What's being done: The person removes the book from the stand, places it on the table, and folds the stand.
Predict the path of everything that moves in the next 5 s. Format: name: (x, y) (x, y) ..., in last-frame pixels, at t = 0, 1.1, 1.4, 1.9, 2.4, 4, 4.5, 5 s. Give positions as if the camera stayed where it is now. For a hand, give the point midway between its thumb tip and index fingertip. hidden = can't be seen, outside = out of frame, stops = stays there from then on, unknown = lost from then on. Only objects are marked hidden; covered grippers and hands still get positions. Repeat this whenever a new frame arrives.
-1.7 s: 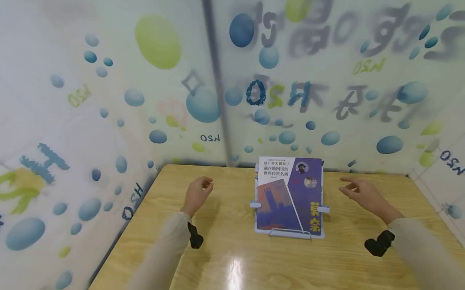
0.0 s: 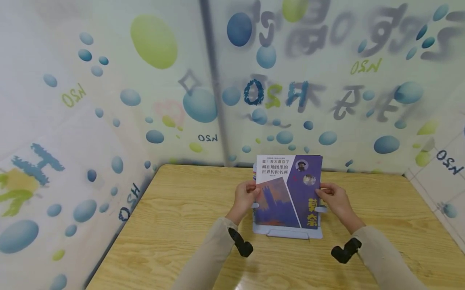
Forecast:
purple and white book: (288, 190) (288, 170) (290, 166) (312, 172) (348, 190) (390, 254) (387, 256) (380, 264)
left hand: (255, 187) (253, 170) (254, 167) (273, 171) (302, 187) (343, 248) (339, 249) (338, 249)
right hand: (314, 188) (317, 168) (320, 164) (344, 170) (380, 187) unknown

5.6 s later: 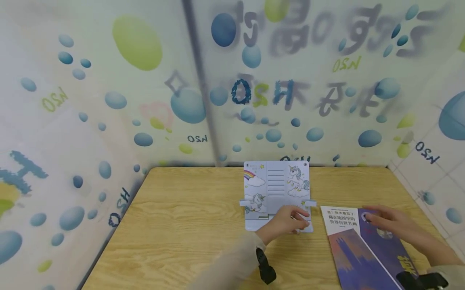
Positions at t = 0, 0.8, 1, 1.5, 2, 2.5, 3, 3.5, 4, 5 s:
light blue unicorn book stand: (278, 195) (278, 195) (278, 195) (278, 197) (274, 197) (270, 196) (265, 201) stops
left hand: (305, 221) (241, 189) (239, 186) (245, 184) (242, 188) (241, 193) (243, 206) (241, 206) (241, 205) (249, 215)
right hand: (362, 212) (311, 189) (307, 186) (304, 187) (300, 185) (291, 177) (279, 173) (289, 188) (289, 214) (292, 210)

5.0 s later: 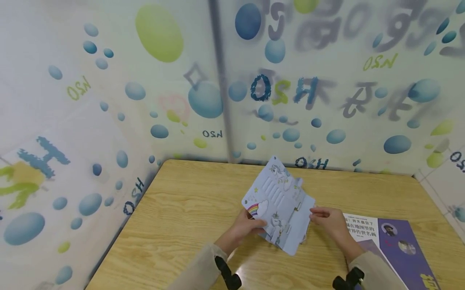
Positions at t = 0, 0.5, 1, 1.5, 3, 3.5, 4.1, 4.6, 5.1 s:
light blue unicorn book stand: (279, 205) (280, 207) (280, 207) (279, 207) (285, 205) (295, 210) stops
left hand: (262, 216) (270, 222) (267, 226) (247, 187) (272, 183) (293, 183) (296, 183) (260, 185) (258, 206)
right hand: (307, 214) (308, 207) (308, 208) (282, 221) (275, 223) (290, 222) (297, 223) stops

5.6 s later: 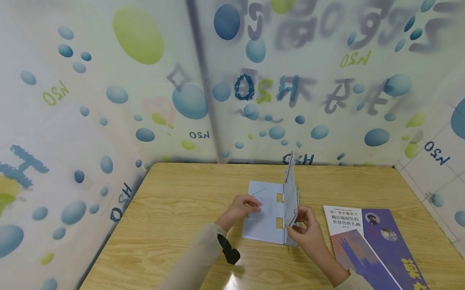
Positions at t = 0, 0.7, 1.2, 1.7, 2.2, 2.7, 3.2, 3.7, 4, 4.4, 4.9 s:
light blue unicorn book stand: (286, 206) (286, 206) (285, 206) (285, 206) (284, 206) (282, 205) (276, 203) (268, 198) (266, 199) (261, 203) (260, 207)
left hand: (257, 207) (265, 214) (265, 217) (266, 218) (271, 199) (278, 179) (268, 180) (249, 183) (237, 188) (227, 196) (224, 208)
right hand: (287, 220) (286, 220) (285, 220) (285, 220) (283, 220) (280, 220) (270, 217) (255, 217) (246, 220) (238, 225) (234, 230)

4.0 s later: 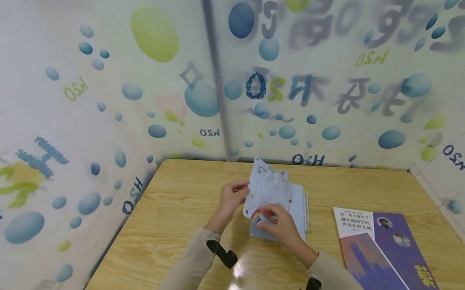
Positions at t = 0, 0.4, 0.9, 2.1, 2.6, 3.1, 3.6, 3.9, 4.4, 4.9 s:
light blue unicorn book stand: (275, 198) (270, 202) (268, 206) stops
left hand: (246, 186) (235, 194) (232, 205) stops
right hand: (254, 218) (246, 223) (242, 228) (267, 211) (307, 215) (306, 225) (304, 224) (301, 224) (290, 227) (291, 227)

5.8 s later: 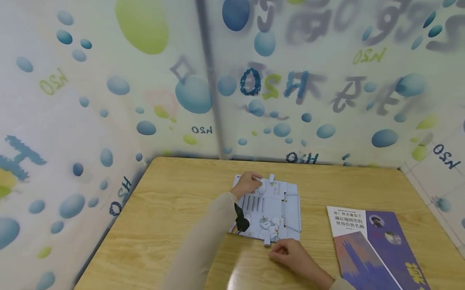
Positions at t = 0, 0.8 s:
left hand: (257, 181) (268, 176)

